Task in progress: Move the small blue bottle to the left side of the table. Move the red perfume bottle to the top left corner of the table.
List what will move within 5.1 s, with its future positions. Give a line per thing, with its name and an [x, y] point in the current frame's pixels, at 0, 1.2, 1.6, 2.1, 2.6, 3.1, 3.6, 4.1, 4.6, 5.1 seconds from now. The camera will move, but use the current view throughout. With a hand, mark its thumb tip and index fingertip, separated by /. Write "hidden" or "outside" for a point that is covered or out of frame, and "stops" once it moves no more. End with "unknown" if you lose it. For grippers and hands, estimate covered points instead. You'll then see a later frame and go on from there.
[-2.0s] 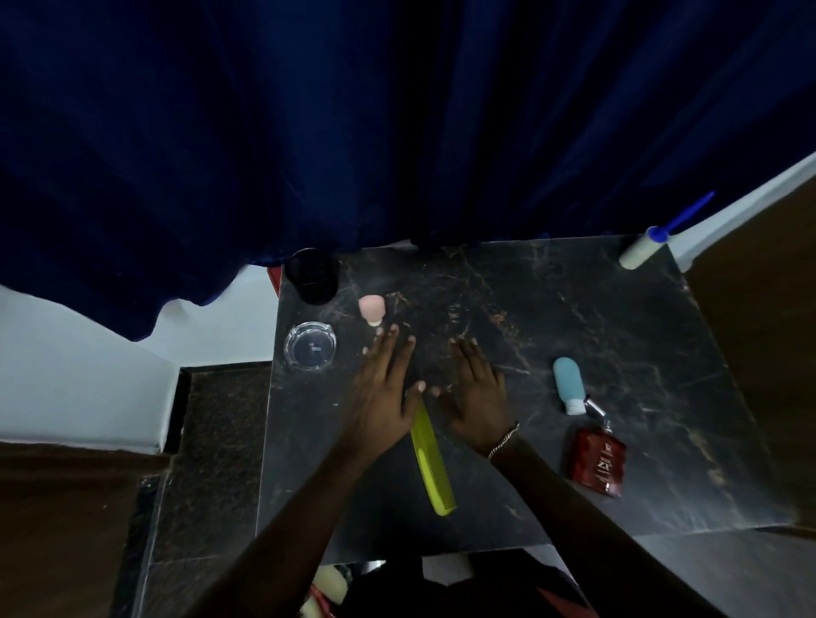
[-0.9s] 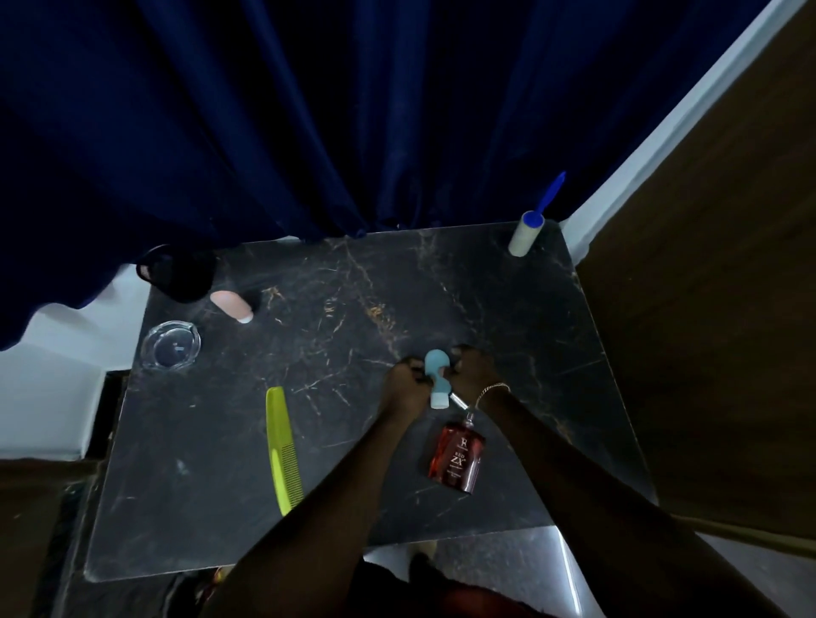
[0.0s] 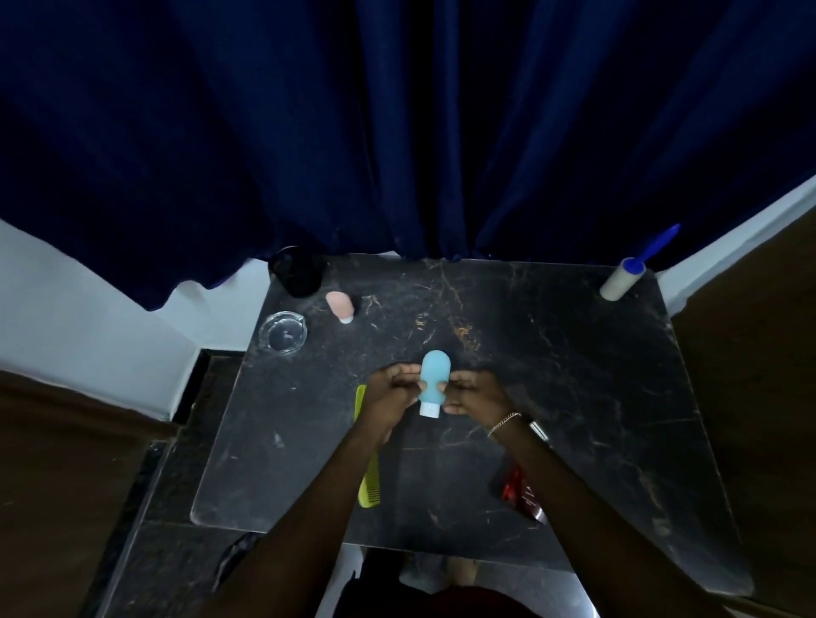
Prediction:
small light blue bottle: [433, 382] [331, 337] stops
red perfume bottle: [523, 494] [523, 494] [523, 494] [523, 494] [523, 494] [523, 494] [546, 476] [528, 467] [543, 478] [550, 458]
silver perfume cap: [539, 432] [539, 432] [539, 432] [539, 432] [539, 432] [539, 432] [539, 427] [558, 426] [580, 418] [568, 409]
left hand: [422, 387]/[421, 373] [325, 360]/[326, 337] [326, 361]/[328, 336] [319, 370]/[312, 350] [375, 417]/[370, 381] [529, 479]/[496, 422] [565, 504]/[526, 451] [551, 499]/[508, 429] [573, 520]/[521, 426] [583, 501]/[524, 405]
right hand: [441, 389]/[441, 384] [337, 345]/[330, 335] [335, 346]/[332, 333] [343, 372]/[366, 334] [397, 421]/[421, 388] [544, 438]/[554, 421] [544, 434]/[540, 421] [563, 441]/[558, 422] [591, 430]/[597, 408] [571, 424]/[576, 403]

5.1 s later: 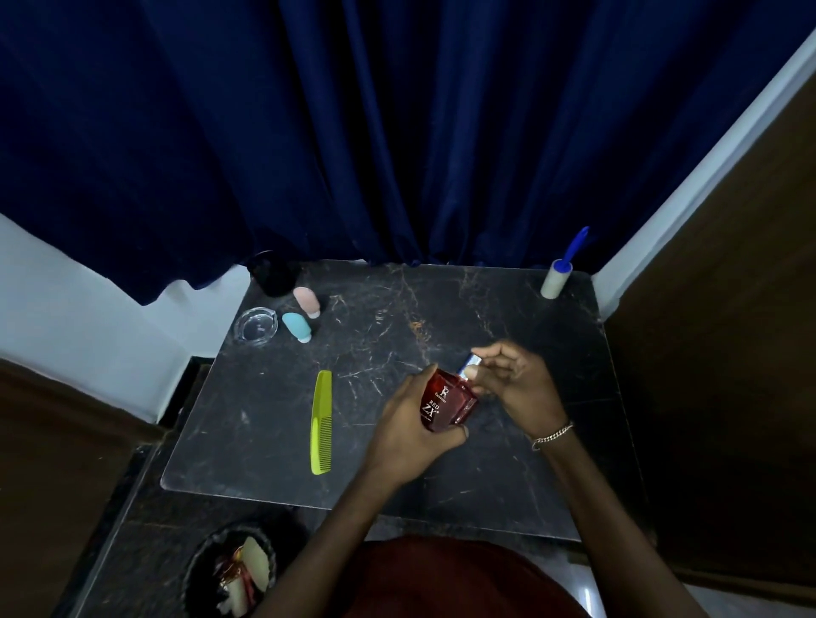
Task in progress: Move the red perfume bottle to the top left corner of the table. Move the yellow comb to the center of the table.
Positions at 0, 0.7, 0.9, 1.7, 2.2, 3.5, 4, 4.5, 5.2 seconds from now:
red perfume bottle: [446, 400] [421, 358] [417, 359] [358, 290] [319, 258] [325, 272] stops
silver perfume cap: [471, 367] [434, 320] [431, 323] [362, 260] [315, 238] [319, 258] stops
yellow comb: [321, 422] [321, 422] [321, 422] [321, 422] [321, 422] [321, 422] [321, 422] [321, 422] [339, 433]
left hand: [468, 431]/[433, 363] [446, 385]/[407, 320] [432, 390]/[399, 323] [326, 291]/[338, 276] [294, 253]/[300, 258] [304, 268]/[303, 274] [291, 275]/[288, 268] [305, 395]/[300, 388] [325, 437]/[329, 436]
right hand: [465, 374]/[469, 357] [417, 366]/[424, 338] [406, 374]/[411, 353] [352, 303]/[359, 284] [316, 268]/[319, 249] [324, 281]/[324, 262] [331, 286]/[343, 260] [336, 399]/[347, 387] [349, 442]/[351, 430]

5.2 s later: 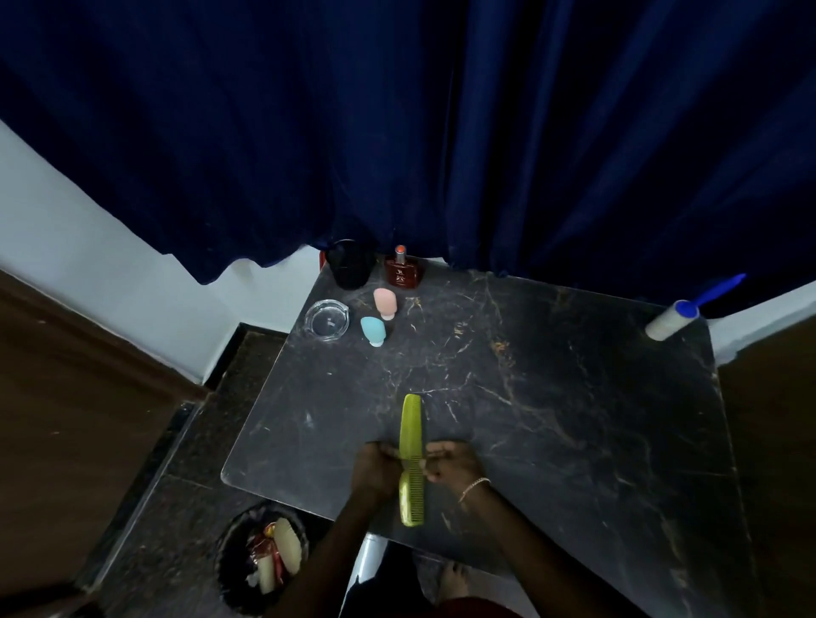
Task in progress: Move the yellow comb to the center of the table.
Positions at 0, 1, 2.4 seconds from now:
yellow comb: [412, 460] [490, 418] [442, 321]
left hand: [399, 464]/[402, 463] [488, 421]/[480, 399] [438, 331]/[433, 330]
right hand: [424, 473]/[426, 459] [516, 422]/[522, 386] [439, 322]/[440, 319]

